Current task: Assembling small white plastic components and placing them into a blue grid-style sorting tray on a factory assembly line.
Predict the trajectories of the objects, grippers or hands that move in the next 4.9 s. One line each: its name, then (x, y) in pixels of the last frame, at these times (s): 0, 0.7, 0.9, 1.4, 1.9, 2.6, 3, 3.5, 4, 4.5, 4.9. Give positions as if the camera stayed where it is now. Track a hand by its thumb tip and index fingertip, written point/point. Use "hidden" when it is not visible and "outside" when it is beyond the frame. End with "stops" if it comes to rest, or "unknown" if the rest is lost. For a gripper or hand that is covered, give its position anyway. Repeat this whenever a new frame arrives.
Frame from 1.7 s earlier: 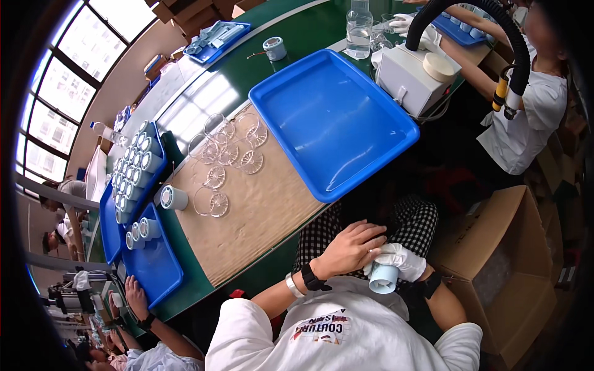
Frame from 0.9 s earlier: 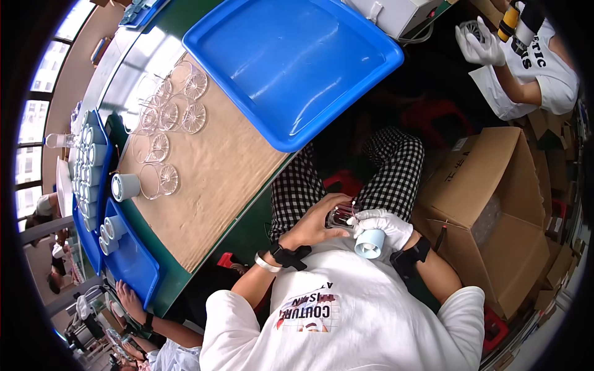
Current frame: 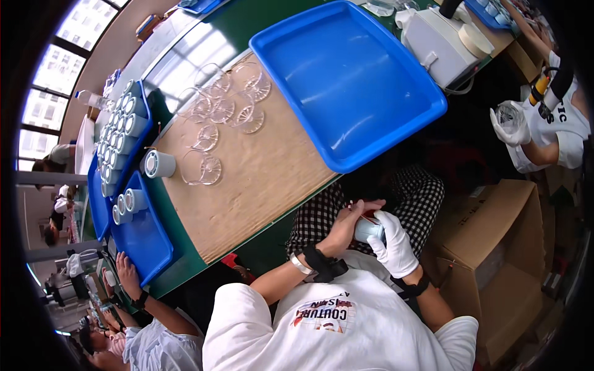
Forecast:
light blue cylindrical fan housing: (368, 230) (385, 252) (378, 246) (380, 243) (92, 132) (173, 60) (186, 44) stops
empty blue plastic tray: (347, 85) (347, 85) (347, 85) (347, 85) (347, 85) (347, 85) (347, 86) (353, 80) (363, 81) (159, 127) (89, 167)
left hand: (363, 202)/(380, 209) (379, 257)/(382, 231) (373, 218)/(388, 227) (361, 217)/(386, 225) (211, 169)/(225, 137) (188, 70)/(178, 60) (208, 75)/(212, 90) (148, 134)/(148, 109) (224, 248)/(214, 222) (213, 210)/(208, 162) (78, 229)/(81, 211)
right hand: (372, 236)/(380, 214) (376, 267)/(382, 228) (365, 264)/(380, 220) (361, 259)/(373, 220) (387, 206)/(391, 182) (418, 176)/(418, 158) (390, 158)/(395, 138) (452, 112)/(453, 106) (449, 119)/(442, 115) (259, 159)/(258, 136) (229, 184)/(221, 161)

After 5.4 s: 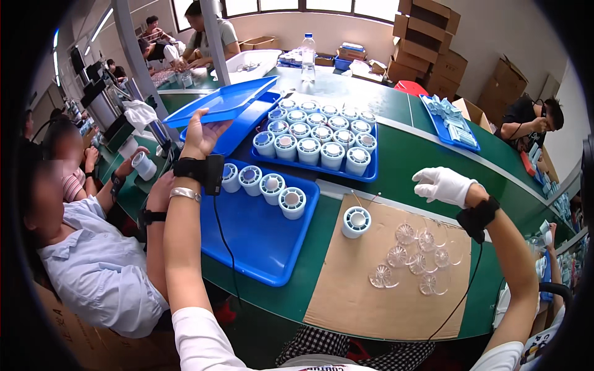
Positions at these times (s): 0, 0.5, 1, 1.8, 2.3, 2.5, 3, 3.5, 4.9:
empty blue plastic tray: (223, 102) (199, 78) stops
blue tray filled with fan housings: (317, 139) (317, 139) (318, 138) (334, 147) (356, 160) (363, 159) (361, 161) (368, 164) (357, 153)
light blue cylindrical fan housing: (356, 222) (356, 222) (356, 222) (356, 222) (356, 222) (356, 222) (356, 222) (356, 222) (238, 126)
clear plastic grille cup: (384, 275) (384, 275) (384, 275) (384, 275) (384, 275) (384, 275) (384, 275) (384, 275) (229, 148)
light blue cylindrical fan housing: (357, 160) (357, 160) (357, 162) (343, 202) (335, 201) (333, 199) (329, 194) (320, 171) (320, 171)
left hand: (207, 106)/(215, 107) (216, 127)/(214, 128) (271, 132)/(268, 136) (289, 96)/(295, 99) (346, 91)/(347, 101) (354, 91)/(355, 101) (354, 95)/(355, 106) (283, 87)/(292, 84) (226, 155)/(222, 134)
right hand: (419, 191)/(417, 183) (377, 167)/(379, 165) (370, 156)/(370, 156) (369, 204)/(379, 200) (351, 212)/(362, 215) (349, 213)/(361, 217) (352, 219)/(361, 223) (348, 230)/(351, 234) (235, 141)/(256, 124)

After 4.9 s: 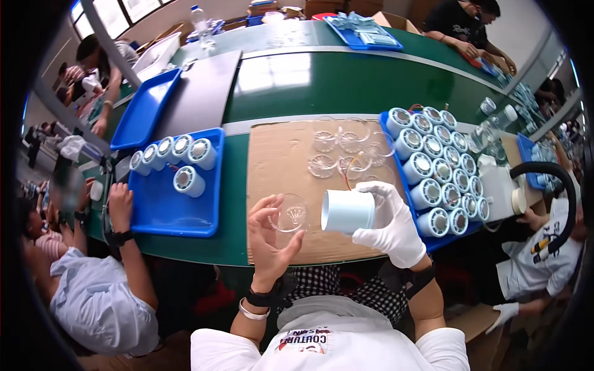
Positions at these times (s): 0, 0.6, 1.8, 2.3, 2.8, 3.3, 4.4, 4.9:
light blue cylindrical fan housing: (348, 211) (495, 255) (499, 266) (503, 266) (499, 266) (498, 284) (494, 263) (480, 287)
clear plastic grille cup: (290, 214) (319, 212) (319, 212) (319, 212) (319, 212) (319, 212) (319, 212) (446, 287)
left hand: (304, 234)/(278, 205) (322, 241)/(314, 224) (490, 258)/(484, 255) (490, 273)/(497, 252) (480, 276)/(493, 254) (482, 296)/(494, 272) (309, 219)/(286, 192) (448, 275)/(449, 265)
right hand: (349, 234)/(358, 192) (501, 268)/(487, 255) (489, 271)/(494, 265) (486, 277)/(505, 272) (483, 281)/(501, 271) (472, 296)/(492, 286) (503, 262)/(500, 257) (486, 279)/(485, 266)

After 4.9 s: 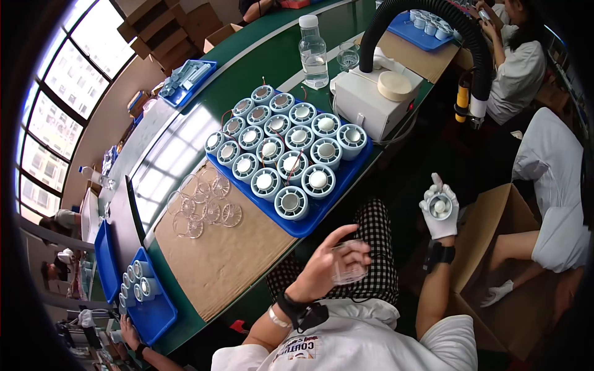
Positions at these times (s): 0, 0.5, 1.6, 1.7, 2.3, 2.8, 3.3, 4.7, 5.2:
light blue cylindrical fan housing: (440, 206) (442, 243) hidden hidden (365, 288) (364, 298) (359, 283) (339, 286) (337, 286)
clear plastic grille cup: (348, 262) (452, 171) (323, 267) (325, 267) (329, 272) (335, 271) (342, 280) (316, 287) hidden
left hand: (331, 252)/(355, 227) (465, 171)/(451, 165) (332, 277)/(326, 252) (334, 278)/(328, 253) (338, 284)/(335, 263) (344, 288)/(348, 268) (345, 274)/(345, 277) (335, 302)/(330, 271) (334, 304)/(327, 270)
right hand: (449, 186)/(438, 175) (453, 227)/(446, 218) (353, 266)/(351, 262) (351, 269)/(349, 265) (352, 269)/(354, 267) (349, 280)/(344, 281) (346, 275)/(346, 274) (344, 301)/(333, 265) (338, 301)/(329, 266)

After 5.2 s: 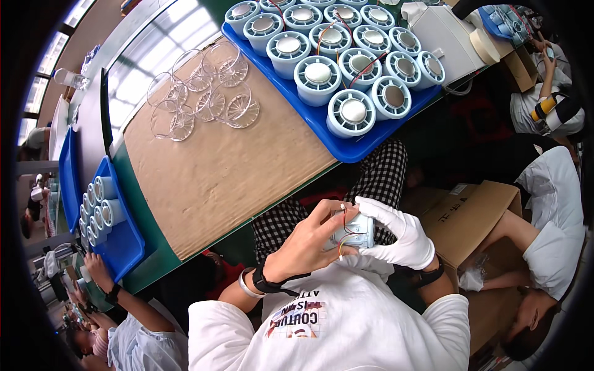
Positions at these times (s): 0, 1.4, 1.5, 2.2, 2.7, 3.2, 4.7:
light blue cylindrical fan housing: (354, 229) (98, 35) (124, 34) (172, 15) stops
light blue cylindrical fan housing: (352, 113) (348, 117) (350, 117) (480, 151) (492, 141) (488, 177) (440, 208)
left hand: (354, 254)/(358, 211) (133, 32)/(122, 29) (152, 36)/(134, 33) (140, 103)/(124, 73) (168, 133)/(151, 107) (289, 195)/(287, 173) (439, 228)/(436, 207)
right hand: (362, 252)/(364, 207) (337, 135)/(366, 92) (337, 134)/(366, 101) (473, 170)/(487, 150) (507, 152)/(486, 137) (502, 191)/(481, 170) (471, 190)/(475, 177)

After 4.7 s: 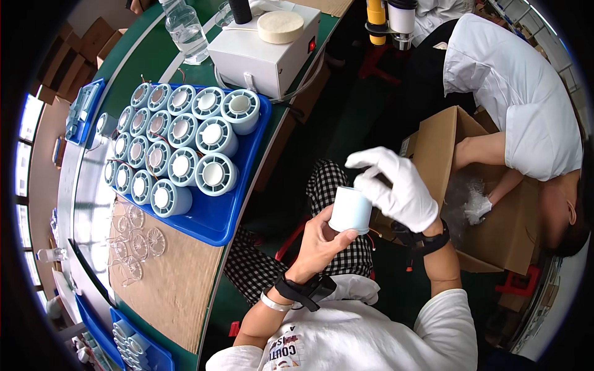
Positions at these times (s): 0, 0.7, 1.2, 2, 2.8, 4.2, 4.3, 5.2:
light blue cylindrical fan housing: (351, 211) (350, 205) (376, 107) (365, 170) (337, 219) (293, 252) (285, 251) (279, 272)
left hand: (357, 233)/(352, 208) (362, 225)/(350, 199) (382, 115)/(381, 116) (378, 199)/(358, 158) (324, 214)/(322, 207) (294, 269)/(275, 237) (291, 270)/(277, 240) (259, 286)/(275, 234)
right hand: (361, 180)/(358, 162) (337, 188)/(331, 173) (425, 159)/(416, 147) (385, 186)/(367, 158) (345, 230)/(340, 193) (317, 244)/(293, 216) (314, 245)/(295, 212) (280, 218)/(274, 188)

